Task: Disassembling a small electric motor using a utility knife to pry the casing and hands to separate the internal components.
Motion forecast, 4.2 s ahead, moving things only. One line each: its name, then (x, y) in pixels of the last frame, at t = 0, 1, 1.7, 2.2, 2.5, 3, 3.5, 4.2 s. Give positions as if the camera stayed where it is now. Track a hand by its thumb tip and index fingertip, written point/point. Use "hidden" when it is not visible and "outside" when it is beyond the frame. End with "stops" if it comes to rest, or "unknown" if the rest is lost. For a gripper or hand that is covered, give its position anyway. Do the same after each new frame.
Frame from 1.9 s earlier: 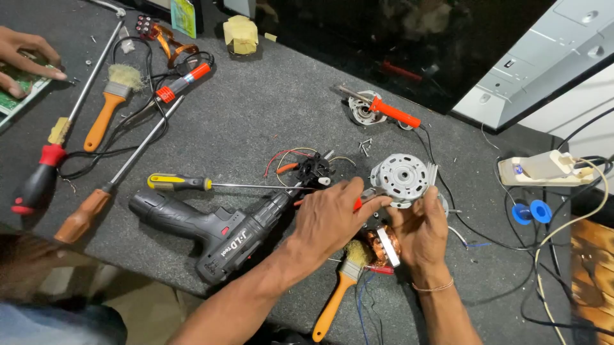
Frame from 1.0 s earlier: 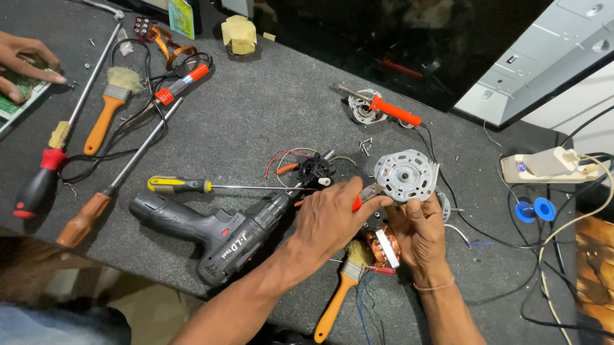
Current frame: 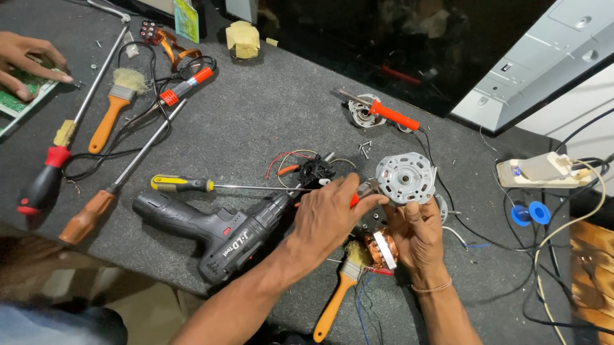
round silver motor casing: (406, 178) (406, 177) (405, 176) (405, 177) (405, 176) (407, 180) (407, 191) (402, 188)
red utility knife: (354, 200) (354, 203) (356, 205) (355, 202) (354, 201) (350, 196) (352, 195) (348, 224)
left hand: (382, 197)/(356, 198) (385, 199)/(354, 201) (386, 201)/(357, 206) (384, 198)/(354, 201) (383, 196)/(353, 201) (388, 195)/(358, 202) (388, 190)/(363, 198) (388, 183)/(383, 202)
right hand: (411, 201)/(408, 185) (412, 200)/(409, 183) (411, 196)/(409, 185) (409, 197)/(408, 185) (409, 194)/(408, 185) (416, 195)/(411, 179) (426, 189)/(409, 180) (421, 207)/(396, 181)

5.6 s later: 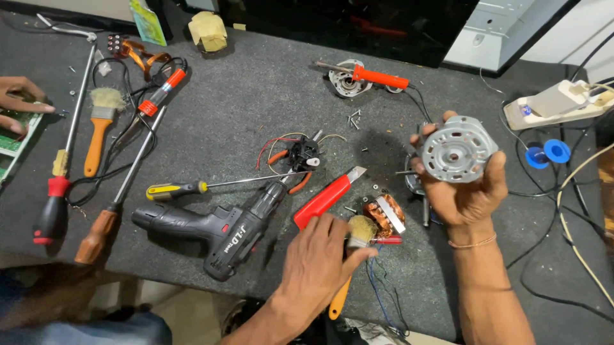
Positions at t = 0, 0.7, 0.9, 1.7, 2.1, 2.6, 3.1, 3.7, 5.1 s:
round silver motor casing: (457, 151) (416, 167) (415, 169) (412, 165) (413, 168) (407, 172) (414, 168) (415, 172) (441, 160)
paintbrush with orange handle: (351, 261) (373, 237) (388, 219) (392, 202) (392, 198) (395, 185) (397, 205) (405, 186) (372, 227)
left hand: (377, 255)/(345, 236) (365, 232)/(366, 229) (389, 219)/(384, 205) (400, 206)/(388, 196) (401, 202)/(386, 189) (401, 193)/(387, 185) (405, 211)/(392, 201) (409, 194)/(394, 168) (370, 237)/(376, 216)
right hand: (500, 158)/(446, 119) (469, 149)/(393, 134) (469, 155)/(390, 137) (461, 151)/(390, 139) (460, 150)/(392, 138) (450, 157)/(386, 144) (459, 154)/(392, 139) (462, 156)/(394, 143) (497, 144)/(425, 122)

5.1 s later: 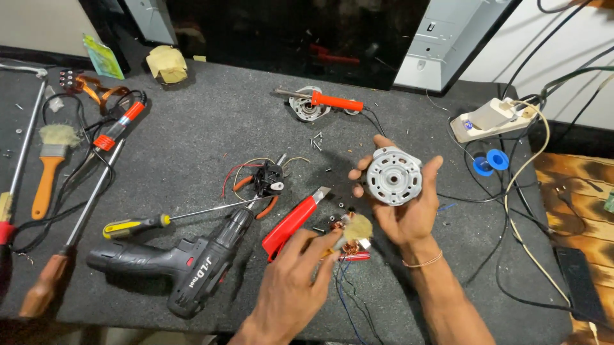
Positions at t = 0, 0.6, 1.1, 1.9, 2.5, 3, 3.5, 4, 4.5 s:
round silver motor casing: (393, 176) (378, 174) (375, 176) (378, 178) (379, 183) (381, 182) (377, 176) (370, 166) (365, 157)
red utility knife: (293, 221) (293, 221) (293, 221) (293, 221) (296, 214) (293, 209) (342, 205) (337, 190) (321, 187)
paintbrush with orange handle: (335, 245) (299, 252) (290, 259) stops
left hand: (335, 256)/(339, 234) (301, 248)/(303, 240) (335, 257)/(326, 258) (328, 264)/(323, 265) (311, 224)/(299, 206) (303, 218)/(295, 210) (349, 210)/(348, 209) (356, 188)/(343, 188) (342, 178)/(330, 179)
right hand: (439, 159)/(376, 142) (413, 159)/(371, 139) (411, 161)/(373, 140) (416, 158)/(371, 143) (416, 162)/(369, 145) (428, 164)/(376, 141) (423, 162)/(378, 137) (406, 161)/(384, 136) (399, 164)/(377, 146)

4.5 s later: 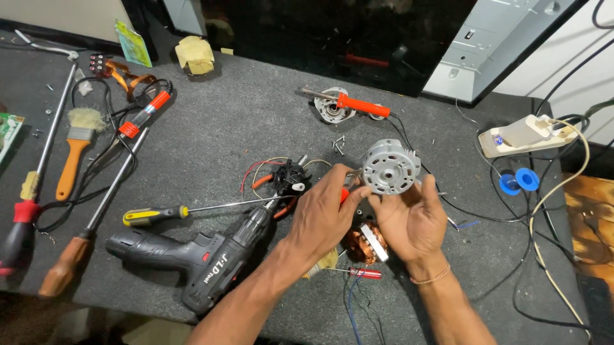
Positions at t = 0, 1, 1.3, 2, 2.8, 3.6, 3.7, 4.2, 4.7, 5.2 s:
round silver motor casing: (390, 168) (370, 178) (372, 176) (367, 181) stops
red utility knife: (343, 195) (329, 192) (332, 198) stops
left hand: (367, 188)/(354, 187) (356, 181)/(346, 173) (367, 195)/(339, 192) (370, 209)/(336, 192) (367, 209)/(334, 192) (366, 209)/(333, 196) (364, 208)/(333, 195) (361, 208)/(332, 193) (357, 207)/(329, 191) (361, 206)/(331, 196)
right hand: (426, 178)/(404, 157) (388, 194)/(386, 180) (391, 191)/(390, 182) (385, 195)/(387, 192) (385, 194)/(387, 190) (382, 197)/(388, 190) (381, 197)/(386, 191) (379, 199)/(386, 192) (373, 197)/(380, 189) (381, 200)/(387, 193)

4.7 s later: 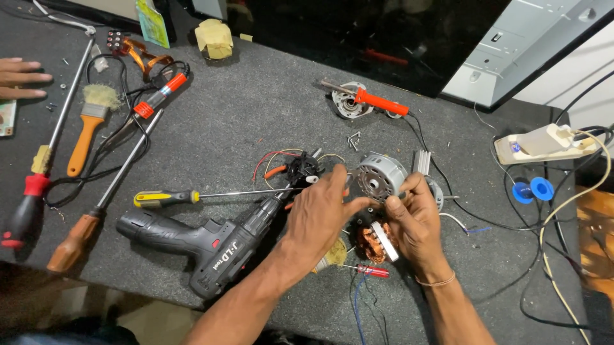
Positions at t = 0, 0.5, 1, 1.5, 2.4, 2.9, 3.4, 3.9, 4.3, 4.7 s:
left hand: (371, 203)/(343, 185) (375, 202)/(345, 190) (374, 202)/(344, 188) (378, 203)/(344, 191) (363, 199)/(339, 189) (360, 198)/(335, 183) (371, 202)/(344, 191) stops
right hand: (388, 194)/(396, 186) (396, 198)/(403, 191) (395, 195)/(402, 189) (397, 195)/(402, 188) (379, 200)/(386, 192) (377, 204)/(389, 197) (394, 191)/(398, 185) (404, 188)/(402, 185) stops

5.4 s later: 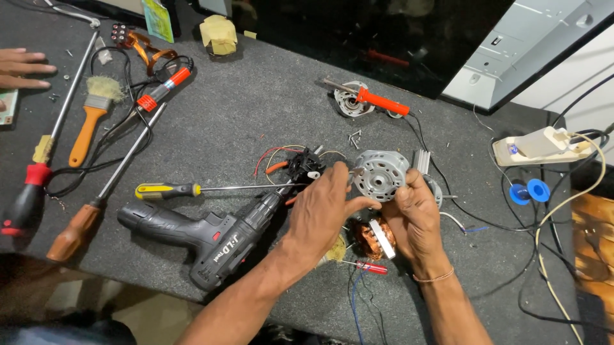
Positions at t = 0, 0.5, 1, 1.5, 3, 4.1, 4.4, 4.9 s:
round silver motor casing: (381, 175) (381, 175) (381, 175) (383, 175) (394, 177) (394, 193) (397, 196) (401, 188)
red utility knife: (349, 185) (348, 186) (350, 190) (356, 187) (353, 189) (355, 200) (359, 201) (364, 209)
left hand: (373, 199)/(346, 187) (374, 201)/(347, 186) (375, 201)/(349, 189) (376, 202)/(350, 193) (364, 187)/(356, 190) (381, 201)/(374, 177) (376, 206)/(376, 180) (397, 211)/(370, 209)
right hand: (400, 187)/(401, 182) (400, 187)/(401, 183) (402, 185)/(400, 183) (402, 185)/(402, 180) (437, 173)/(406, 164) (428, 186)/(395, 178) (425, 196)/(398, 177) (416, 202)/(412, 177)

